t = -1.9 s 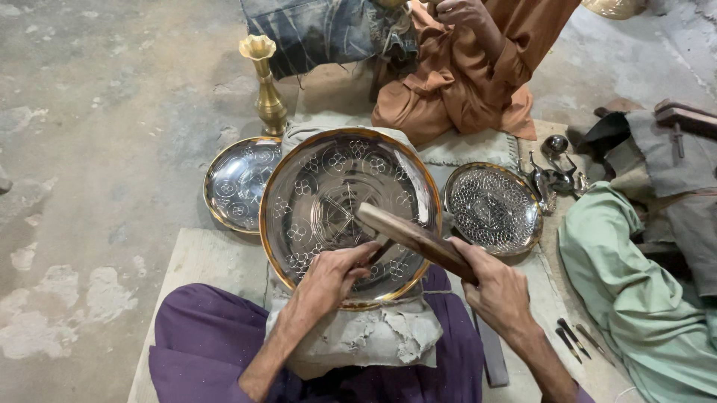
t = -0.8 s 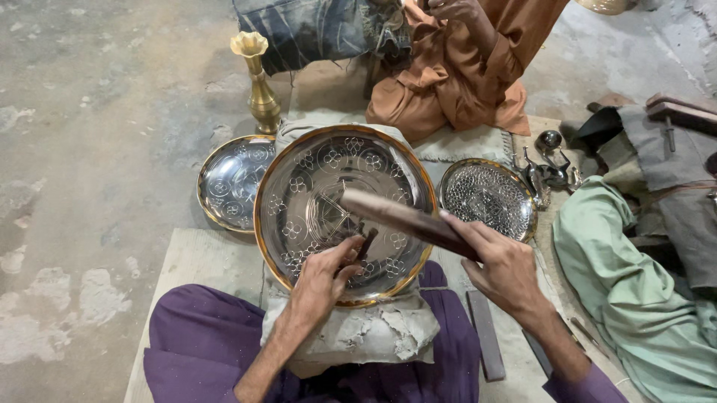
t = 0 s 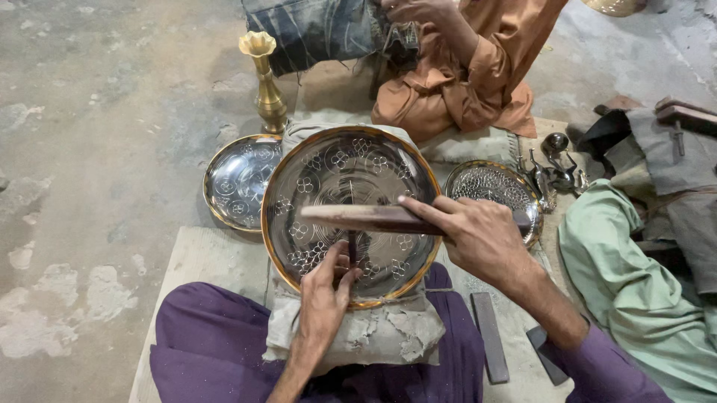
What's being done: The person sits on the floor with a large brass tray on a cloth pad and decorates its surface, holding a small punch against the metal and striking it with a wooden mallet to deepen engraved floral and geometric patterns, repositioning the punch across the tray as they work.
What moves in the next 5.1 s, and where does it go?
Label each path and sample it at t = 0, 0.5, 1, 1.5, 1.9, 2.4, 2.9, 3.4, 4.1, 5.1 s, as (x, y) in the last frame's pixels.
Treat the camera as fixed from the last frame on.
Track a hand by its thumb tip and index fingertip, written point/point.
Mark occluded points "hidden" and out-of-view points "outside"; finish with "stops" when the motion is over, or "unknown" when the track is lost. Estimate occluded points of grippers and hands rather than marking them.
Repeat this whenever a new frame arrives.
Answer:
wooden stick mallet: (412, 219) (404, 217) (412, 215) (381, 196) (402, 222) (406, 228) (427, 253) (449, 244) (426, 213) (393, 210)
small dark metal punch: (353, 249) (342, 252) (348, 251) (349, 250) (352, 253) (364, 253) (381, 266) (377, 257) (372, 254) (340, 258)
left hand: (353, 269)/(350, 242) (353, 270)/(340, 247) (356, 268)/(346, 240) (357, 268)/(346, 241) (357, 270)/(347, 240) (359, 274)/(358, 241) (370, 286)/(393, 252) (367, 280)/(375, 247) (366, 278)/(369, 245) (355, 277)/(343, 256)
right hand: (436, 226)/(402, 196) (428, 227)/(394, 195) (449, 231)/(418, 193) (431, 229)/(402, 177) (426, 228)/(393, 199) (449, 237)/(416, 207) (471, 290)/(462, 254) (462, 290)/(472, 251) (461, 251)/(451, 202) (431, 230)/(389, 185)

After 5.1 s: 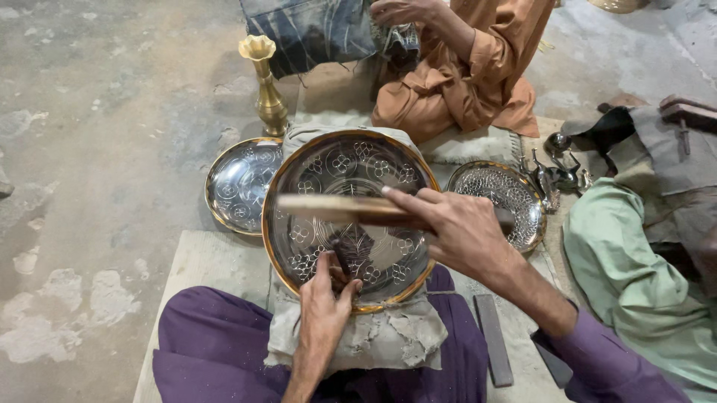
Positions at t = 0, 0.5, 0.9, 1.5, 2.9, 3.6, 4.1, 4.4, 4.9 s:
wooden stick mallet: (394, 213) (407, 213) (411, 226) (417, 223) (478, 314) (479, 349) (493, 392) (493, 392) hidden
small dark metal punch: (342, 261) (348, 257) (353, 261) (358, 256) (396, 292) (202, 327) (193, 323) (173, 325) (209, 313)
left hand: (357, 280)/(345, 258) (362, 277)/(344, 245) (361, 276)/(354, 256) (362, 277)/(354, 247) (375, 306)/(405, 279) (225, 338)/(199, 314) (226, 320)/(201, 296) (207, 317)/(181, 291) (229, 324)/(204, 299)
right hand: (433, 232)/(390, 187) (439, 229)/(415, 191) (436, 237)/(397, 205) (442, 229)/(412, 200) (473, 319)/(485, 297) (474, 348)/(487, 316) (482, 357)/(484, 362) (492, 379)/(474, 386) (489, 369)/(503, 347)

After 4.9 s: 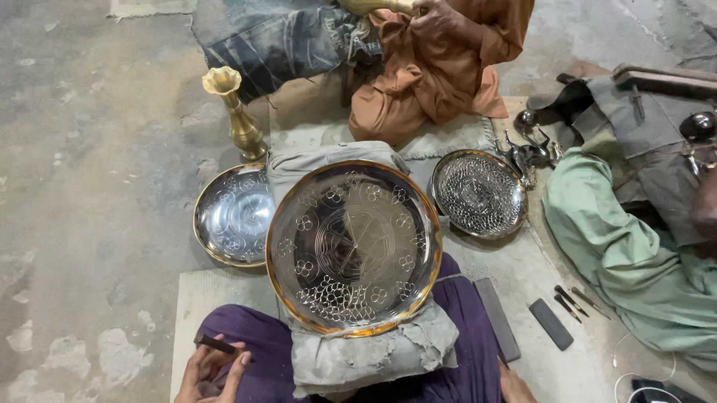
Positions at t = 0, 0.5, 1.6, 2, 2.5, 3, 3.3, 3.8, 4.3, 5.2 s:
wooden stick mallet: hidden hidden hidden hidden (496, 334) (491, 293) (508, 262) (406, 229) (399, 235) (418, 240)
small dark metal punch: (222, 347) (203, 371) (287, 310) (259, 283) (312, 289) (342, 276) (344, 275) (345, 277) (332, 283) (332, 280)
left hand: (244, 354)/(215, 334) (230, 375)/(197, 360) (299, 301)/(293, 310) (271, 279)/(270, 283) (329, 293)/(305, 270) (348, 298)/(338, 265) (348, 297)/(338, 263) (342, 297)/(338, 262) (343, 299)/(323, 270) (343, 298)/(325, 270)
right hand: (497, 344)/(506, 320) (431, 226)/(416, 236) (427, 249)/(433, 258) (427, 281)/(427, 293) (492, 327)/(484, 308) (504, 315)/(507, 314) (488, 295)/(488, 277) (442, 260)/(425, 213) (428, 258)/(398, 211) (430, 249)/(399, 219)

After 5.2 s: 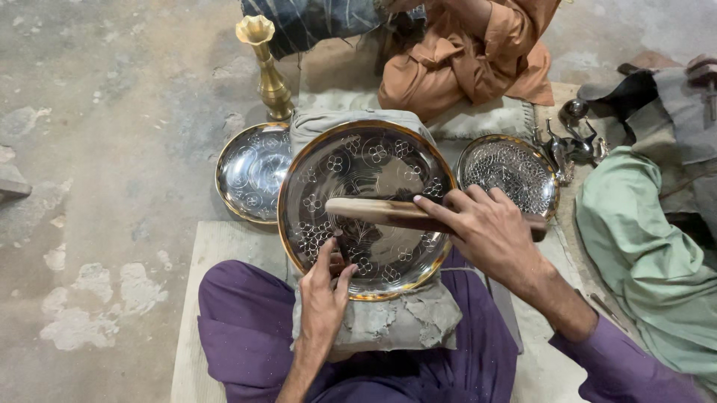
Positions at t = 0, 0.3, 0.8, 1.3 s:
wooden stick mallet: (432, 217) (426, 218) (433, 226) (445, 252)
small dark metal punch: (342, 249) (343, 251) (354, 247) (377, 254)
left hand: (350, 267)/(336, 238) (353, 268)/(337, 238) (357, 268)/(351, 237) (367, 274)/(377, 241)
right hand: (444, 231)/(417, 196) (442, 228)/(401, 195) (454, 243)/(421, 202) (468, 300)/(468, 244)

